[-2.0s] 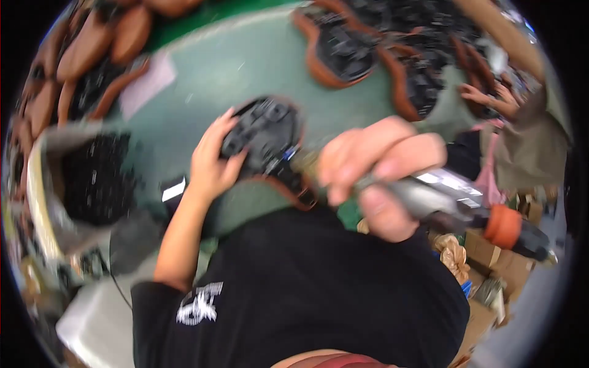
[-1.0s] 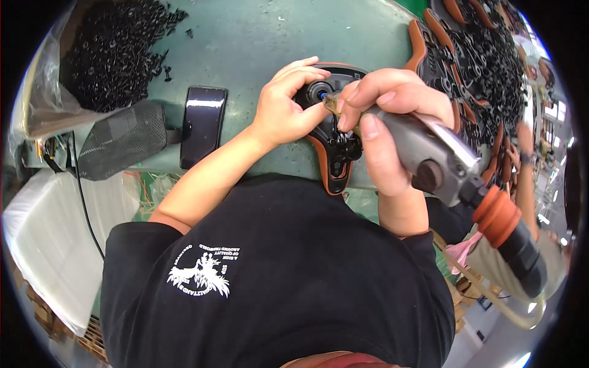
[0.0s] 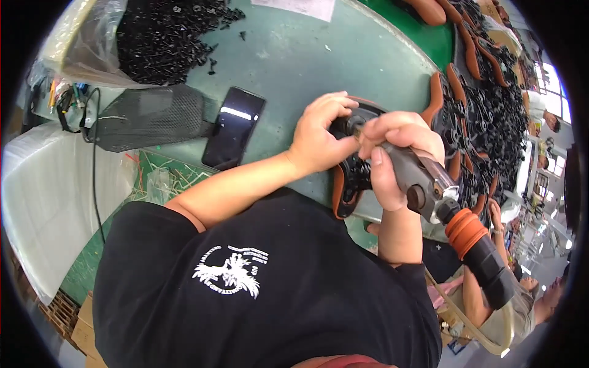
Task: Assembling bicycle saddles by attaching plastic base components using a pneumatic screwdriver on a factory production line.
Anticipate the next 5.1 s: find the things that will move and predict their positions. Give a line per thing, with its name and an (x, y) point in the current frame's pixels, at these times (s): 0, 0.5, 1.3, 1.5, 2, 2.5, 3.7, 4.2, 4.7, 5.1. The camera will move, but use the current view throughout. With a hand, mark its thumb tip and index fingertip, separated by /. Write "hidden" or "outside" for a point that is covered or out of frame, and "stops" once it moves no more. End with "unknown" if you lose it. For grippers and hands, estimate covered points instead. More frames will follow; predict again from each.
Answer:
pneumatic screwdriver: (425, 189) (451, 198) (470, 266) (467, 274) (475, 276) (472, 280) (452, 223) (450, 189) (463, 223) (457, 178)
brown bicycle saddle: (357, 152) (358, 162) (359, 160) (359, 160) (359, 160) (358, 160) (346, 172) (352, 171) hidden hidden
left hand: (362, 137)/(346, 117) (354, 151)/(351, 122) (369, 141)/(377, 134) (387, 180)/(393, 181) (385, 187)/(396, 186) (367, 149)/(393, 128) (366, 152)/(380, 137) (369, 153)/(385, 137) unknown
right hand: (368, 148)/(391, 132) (408, 180)/(431, 155) (479, 274)/(507, 264) (474, 284)/(499, 273) (465, 272)/(478, 258) (467, 272)/(479, 263) (427, 183)/(448, 180) (421, 160)/(442, 152) (451, 200)/(464, 193) (443, 160)/(449, 156)

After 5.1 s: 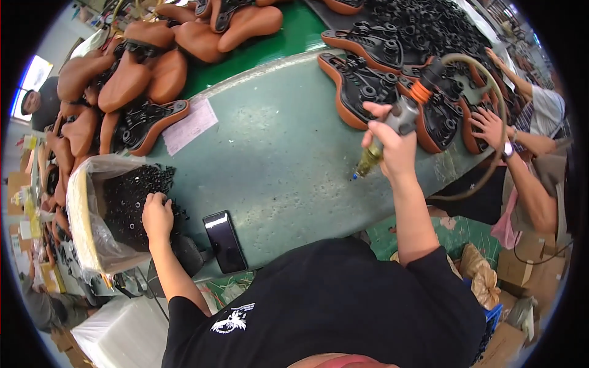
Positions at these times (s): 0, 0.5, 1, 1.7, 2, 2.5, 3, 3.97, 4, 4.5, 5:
pneumatic screwdriver: (400, 120) (328, 67) (344, 194) (412, 239) (413, 256) (392, 228) (375, 232) (311, 226) (316, 234) (406, 229) (430, 253)
brown bicycle saddle: (361, 87) (361, 87) (308, 178) (309, 184) (309, 184) (310, 191) (312, 193) (321, 199) stops
left hand: (169, 202)/(163, 199) (171, 205)/(170, 203) (240, 181)/(244, 178) (278, 230)/(284, 218) (281, 217)/(300, 219) (296, 198)/(267, 164) (297, 194)/(285, 179) (297, 207)/(286, 186) (294, 213)/(285, 190) (180, 199)/(177, 198) (188, 192)/(188, 191)
right hand: (372, 123)/(375, 113) (311, 67)/(320, 60) (346, 224)/(339, 215) (350, 251)/(361, 242) (339, 281)/(352, 256) (406, 257)/(389, 195) (356, 247)/(345, 209) (286, 230)/(275, 209) (297, 241)/(286, 215) (400, 232)/(402, 199) (394, 257)/(408, 223)

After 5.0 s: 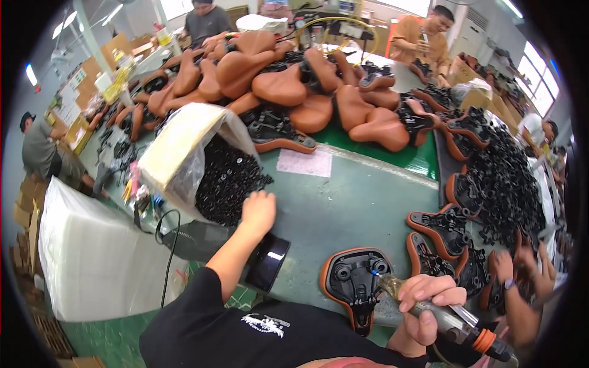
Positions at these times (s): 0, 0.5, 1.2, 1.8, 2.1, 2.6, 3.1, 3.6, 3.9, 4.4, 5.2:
pneumatic screwdriver: (444, 319) (446, 320) (457, 328) (440, 331) (440, 309) (417, 290) (425, 289) (436, 278) (426, 270) (382, 299) (438, 325)
brown bicycle saddle: (357, 281) (357, 281) (357, 281) (357, 281) (354, 284) (353, 290) (353, 291) (369, 86) hidden hidden hidden
brown bicycle saddle: (428, 260) (428, 260) (428, 260) (428, 260) (428, 260) (428, 260) (428, 260) (428, 260) (428, 260) (354, 266) (350, 265)
left hand: (267, 204)/(267, 203) (249, 199)/(248, 196) (349, 267)/(357, 268) (367, 295)/(382, 280) (365, 272)/(387, 260) (370, 274)/(379, 265) (364, 276)/(378, 264) (347, 116)/(340, 105) (240, 196)/(236, 184) (251, 189)/(245, 188) (347, 290)/(357, 289)
right hand: (424, 314)/(439, 299) (418, 312)/(434, 302) (427, 322)/(446, 309) (417, 338)/(435, 325) (421, 299)/(435, 286) (392, 274)/(400, 265) (397, 277)/(411, 264) (418, 273)/(425, 268) (410, 263)/(417, 259) (369, 317)/(367, 308) (436, 342)/(454, 307)

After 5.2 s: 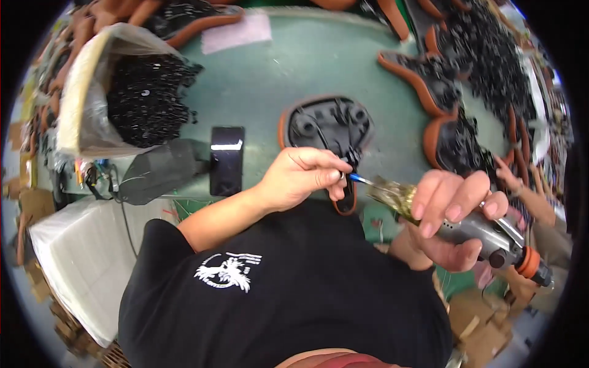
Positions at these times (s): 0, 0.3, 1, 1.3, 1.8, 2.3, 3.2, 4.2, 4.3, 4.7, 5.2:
pneumatic screwdriver: (474, 235) (460, 220) (422, 162) (367, 155) (360, 140) (456, 192) (483, 236) (422, 141) (414, 135) (476, 168) (436, 102)
brown bicycle saddle: (327, 138) (327, 138) (333, 143) (337, 144) (340, 150) (339, 144) (339, 144) (344, 170) (346, 169) outside hidden
left hand: (332, 175)/(346, 171) (327, 179)/(341, 173) (321, 136)/(311, 116) (328, 135)/(316, 117) (328, 146)/(318, 125) (203, 104)/(200, 103) (360, 150)/(373, 163) (352, 145)/(363, 129) (353, 144)/(368, 127) outside (178, 110)/(169, 100)
right hand: (473, 263)/(496, 209) (438, 239)/(462, 202) (384, 160)/(393, 124) (314, 142)/(321, 123) (312, 142)/(306, 118) (441, 194)/(458, 169) (449, 244)/(476, 228) (374, 123)/(384, 116) (374, 122)/(383, 100) (447, 141)/(464, 129) (416, 88)/(423, 88)

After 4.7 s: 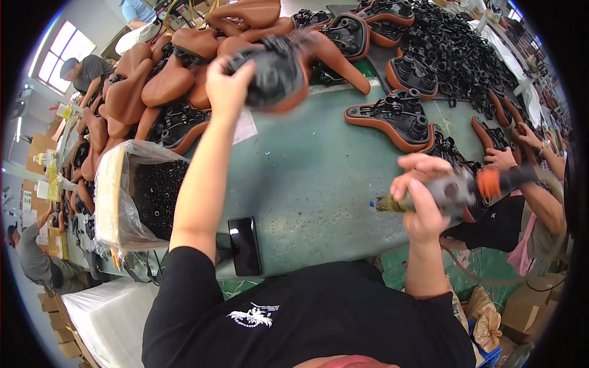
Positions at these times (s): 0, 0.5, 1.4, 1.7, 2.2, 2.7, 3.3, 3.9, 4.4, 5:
pneumatic screwdriver: (444, 193) (407, 140) (371, 184) (411, 218) (423, 245) (436, 240) (437, 243) (422, 230) (407, 220) (359, 201)
brown bicycle saddle: (396, 120) (396, 120) (347, 163) (343, 201) (343, 201) (343, 201) (349, 206) (342, 202) stops
left hand: (251, 66)/(237, 59) (197, 206)/(188, 197) (201, 190)/(199, 192) (256, 190)/(255, 180) (330, 238)/(337, 229) (336, 232)/(340, 224) (340, 203)/(328, 182) (331, 205)/(319, 162) (336, 196)/(317, 169) (335, 193)/(326, 179)
right hand: (410, 183)/(421, 165) (385, 136)/(392, 133) (359, 207)/(357, 195) (391, 240)/(392, 226) (404, 259)/(416, 233) (421, 258)/(438, 227) (426, 244)/(443, 227) (408, 231)/(422, 204) (396, 211)/(401, 185) (324, 195)/(327, 178)

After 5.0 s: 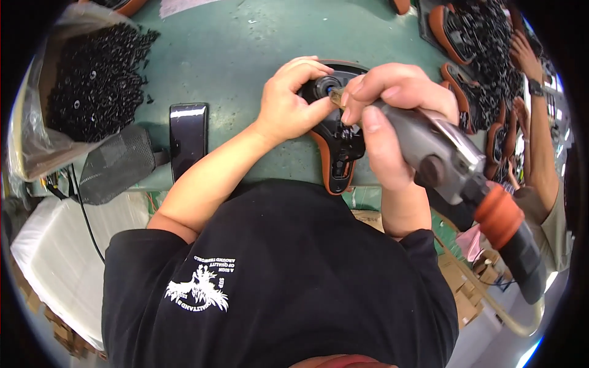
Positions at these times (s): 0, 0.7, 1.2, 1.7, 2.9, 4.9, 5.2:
pneumatic screwdriver: (433, 156) (473, 223) (480, 250) (492, 266) (435, 152) (434, 205) (436, 211)
brown bicycle saddle: (336, 120) (336, 122) (336, 122) (336, 122) (335, 141) hidden hidden
left hand: (332, 99)/(324, 78) (178, 88)/(171, 74) (280, 105)/(285, 99) (366, 172)/(375, 168) (349, 118)/(360, 103) unknown
right hand: (364, 113)/(393, 94) (444, 211)/(479, 194) (475, 263)/(501, 244) (472, 261)/(500, 249) (400, 115)/(417, 113) (422, 191)/(437, 179) (417, 192)/(436, 180)

